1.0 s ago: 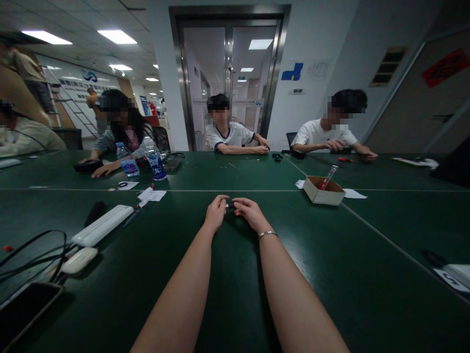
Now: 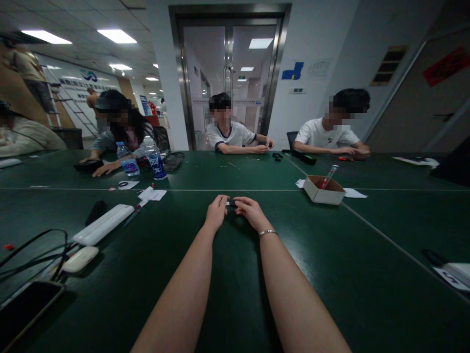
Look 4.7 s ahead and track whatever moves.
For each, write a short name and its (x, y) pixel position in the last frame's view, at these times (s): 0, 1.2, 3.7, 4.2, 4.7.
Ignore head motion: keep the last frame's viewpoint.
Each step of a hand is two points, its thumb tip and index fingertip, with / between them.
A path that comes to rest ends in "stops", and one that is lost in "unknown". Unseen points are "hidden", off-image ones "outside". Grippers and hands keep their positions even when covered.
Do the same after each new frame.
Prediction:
small black USB flash drive: (231, 203) (232, 204) hidden hidden (276, 227)

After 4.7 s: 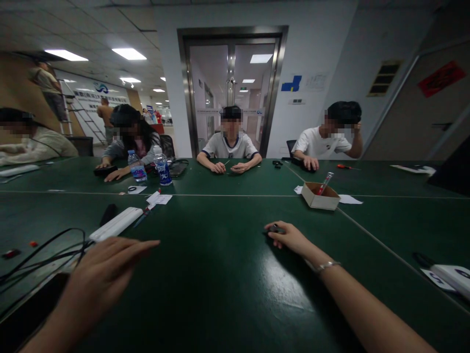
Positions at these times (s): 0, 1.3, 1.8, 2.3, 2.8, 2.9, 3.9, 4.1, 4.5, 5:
small black USB flash drive: (273, 229) (236, 210) stops
left hand: (154, 251)/(169, 239) (231, 209)/(231, 205) (231, 204)/(229, 212) (229, 202)/(230, 215) stops
right hand: (268, 234)/(265, 229) (239, 209)/(239, 204) stops

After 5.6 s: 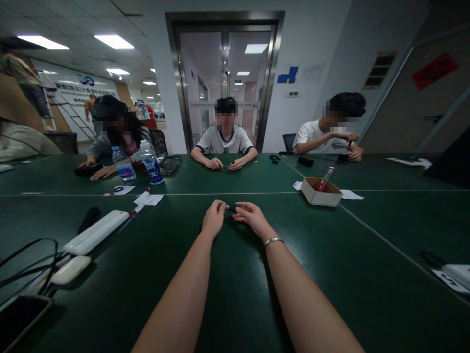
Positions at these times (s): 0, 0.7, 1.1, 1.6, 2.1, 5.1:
left hand: (223, 205)/(225, 207) (224, 205)/(225, 204) (224, 207)/(225, 203) (221, 204)/(225, 205) (222, 205)/(228, 206) (194, 241)/(196, 229)

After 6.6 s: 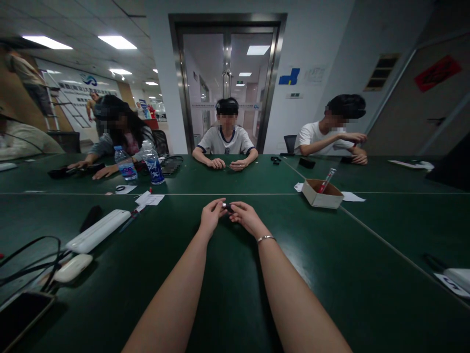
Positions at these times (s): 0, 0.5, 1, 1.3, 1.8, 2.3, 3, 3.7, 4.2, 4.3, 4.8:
left hand: (225, 201)/(225, 200) (222, 202)/(224, 208) (221, 200)/(222, 210) (221, 200)/(222, 210) (222, 200)/(222, 211) (222, 200)/(222, 213) (222, 202)/(221, 214) (226, 208)/(223, 201) stops

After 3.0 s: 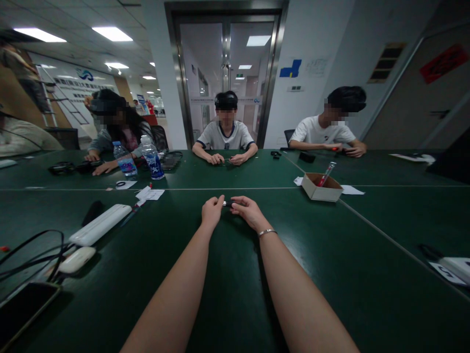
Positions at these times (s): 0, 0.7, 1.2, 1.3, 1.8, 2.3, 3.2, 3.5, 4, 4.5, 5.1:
left hand: (223, 196)/(221, 208) (226, 201)/(224, 195) (224, 202)/(225, 198) stops

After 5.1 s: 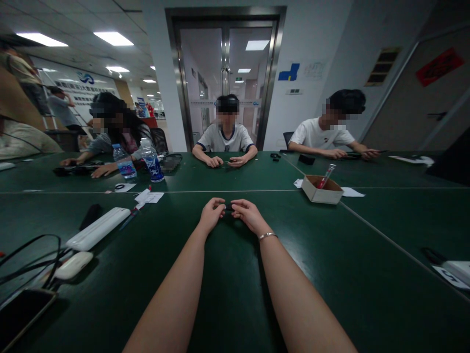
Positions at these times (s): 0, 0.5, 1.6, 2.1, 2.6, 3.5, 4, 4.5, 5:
left hand: (224, 206)/(224, 202) (224, 208)/(225, 202) (269, 300)/(290, 303) unknown

